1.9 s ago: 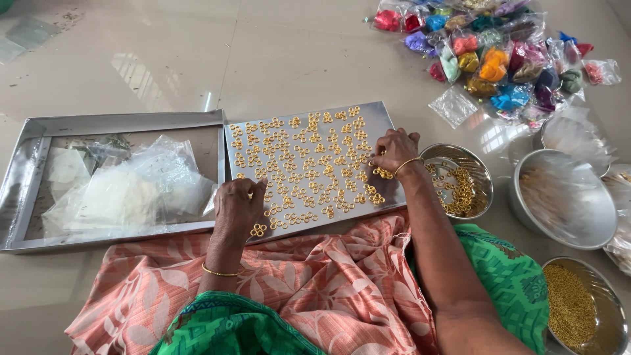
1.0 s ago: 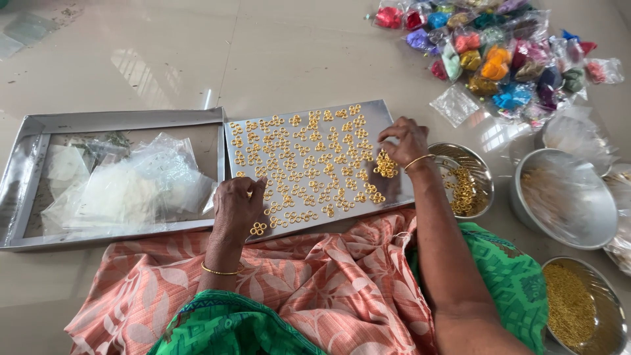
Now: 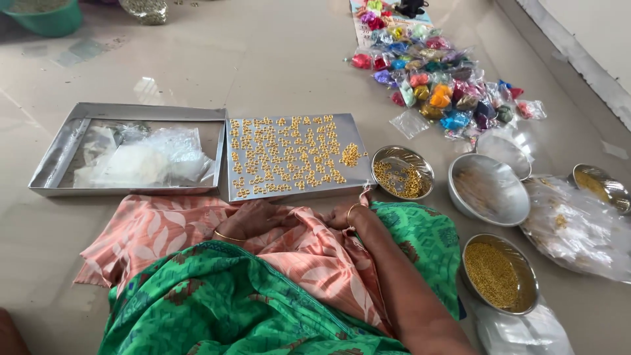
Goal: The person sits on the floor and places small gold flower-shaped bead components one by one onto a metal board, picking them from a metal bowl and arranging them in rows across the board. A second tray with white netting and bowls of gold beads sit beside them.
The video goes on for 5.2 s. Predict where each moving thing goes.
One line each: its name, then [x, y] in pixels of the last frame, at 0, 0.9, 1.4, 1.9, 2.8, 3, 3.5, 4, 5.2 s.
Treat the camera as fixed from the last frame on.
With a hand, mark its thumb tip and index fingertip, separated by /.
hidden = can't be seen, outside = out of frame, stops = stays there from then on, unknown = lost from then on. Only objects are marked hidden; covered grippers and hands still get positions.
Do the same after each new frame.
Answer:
left hand: [282, 207]/[273, 210] [309, 268]/[301, 260] [314, 242]/[306, 241] [320, 235]/[300, 242] [327, 243]/[310, 242] [335, 260]/[318, 258] [345, 289]/[325, 287] [351, 300]/[333, 298] [354, 300]/[333, 301]
right hand: [322, 220]/[335, 223] [329, 207]/[328, 214] [331, 241]/[335, 238] [323, 251]/[325, 245] [373, 164]/[364, 158] [374, 180]/[367, 172] [379, 203]/[371, 197] [380, 212]/[367, 202] [371, 220]/[363, 207]

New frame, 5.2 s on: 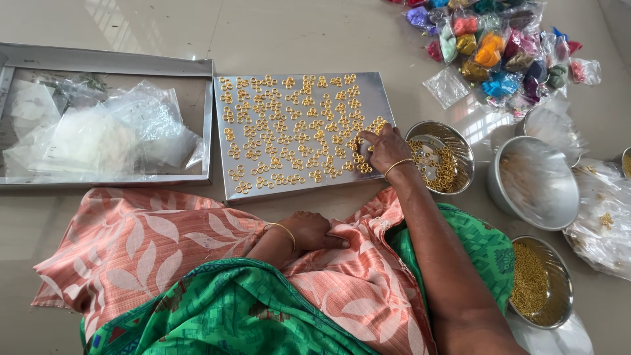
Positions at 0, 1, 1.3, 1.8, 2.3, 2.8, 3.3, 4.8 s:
right hand: [368, 152]/[359, 134] [382, 143]/[363, 130] [380, 145]/[366, 133] [386, 139]/[373, 132] [382, 139]/[368, 130] [386, 139]/[368, 125] [386, 143]/[368, 129] [372, 154]/[372, 149]

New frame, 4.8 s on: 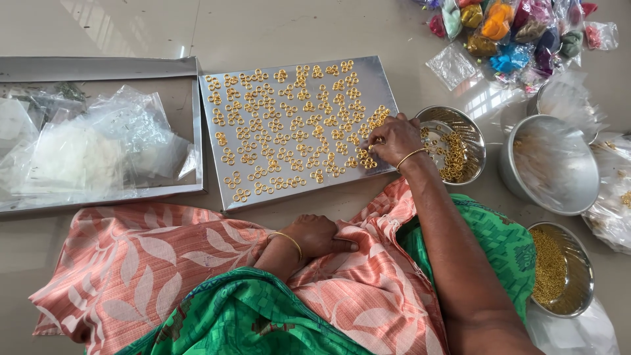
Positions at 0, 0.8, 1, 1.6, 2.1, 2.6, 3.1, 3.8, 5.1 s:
right hand: [371, 150]/[370, 146] [379, 151]/[380, 143] [375, 147]/[378, 143] [369, 144]/[369, 146] [401, 134]/[394, 127] [391, 143]/[389, 138] [383, 142]/[379, 140] [402, 125]/[391, 124] [407, 135]/[393, 126]

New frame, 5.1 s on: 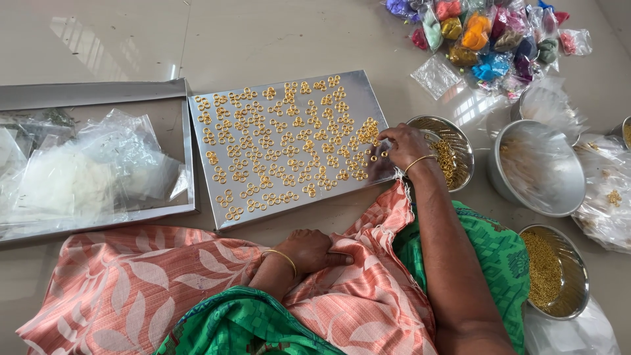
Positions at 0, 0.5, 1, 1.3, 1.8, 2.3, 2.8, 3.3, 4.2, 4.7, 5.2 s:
small gold ring cluster: hidden [379, 156] [376, 161] [377, 169] stops
right hand: [393, 147]/[380, 140] [386, 148]/[377, 147] [382, 155]/[370, 158] [381, 162]/[371, 161] [374, 162]/[366, 162] [391, 139]/[376, 132] [390, 145]/[378, 143] [386, 146]/[371, 140] [388, 143]/[371, 132] [388, 143]/[370, 133] [380, 148]/[359, 128]

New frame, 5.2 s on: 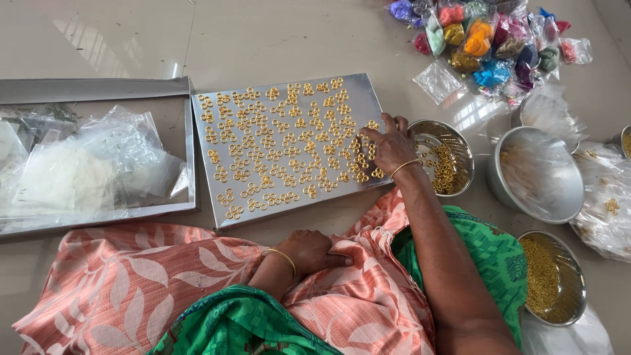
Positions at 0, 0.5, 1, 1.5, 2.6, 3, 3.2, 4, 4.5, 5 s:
small gold ring cluster: hidden hidden hidden hidden hidden hidden [366, 107] [354, 83] [353, 76] [353, 76]
right hand: [382, 152]/[362, 132] [387, 148]/[367, 144] [389, 133]/[377, 135] [392, 121]/[380, 115] [376, 122]/[366, 108] [385, 120]/[373, 117] [386, 114]/[373, 105] [353, 89]/[355, 82] [388, 91]/[378, 90] [387, 121]/[373, 122]

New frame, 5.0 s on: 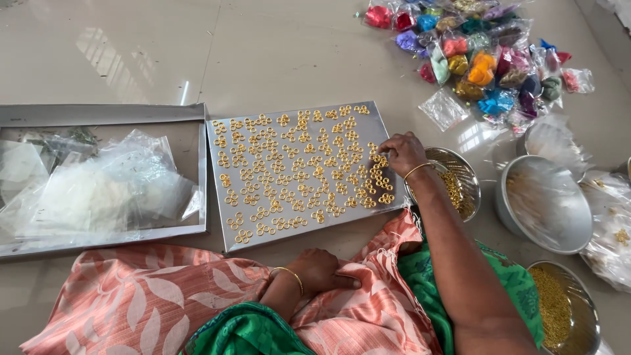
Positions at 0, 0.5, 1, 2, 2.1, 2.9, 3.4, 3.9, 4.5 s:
small gold ring cluster: [375, 149] [373, 142] [367, 127] stops
small gold ring cluster: hidden hidden hidden hidden hidden [377, 146] [377, 144] [375, 141] [365, 133]
right hand: [394, 150]/[380, 152] [379, 146]/[379, 135] [366, 134]/[366, 122] [398, 149]/[395, 145] [399, 157]/[396, 154] [387, 147]/[386, 143] [389, 138]/[388, 136] [371, 147]/[377, 141] [383, 156]/[385, 151]

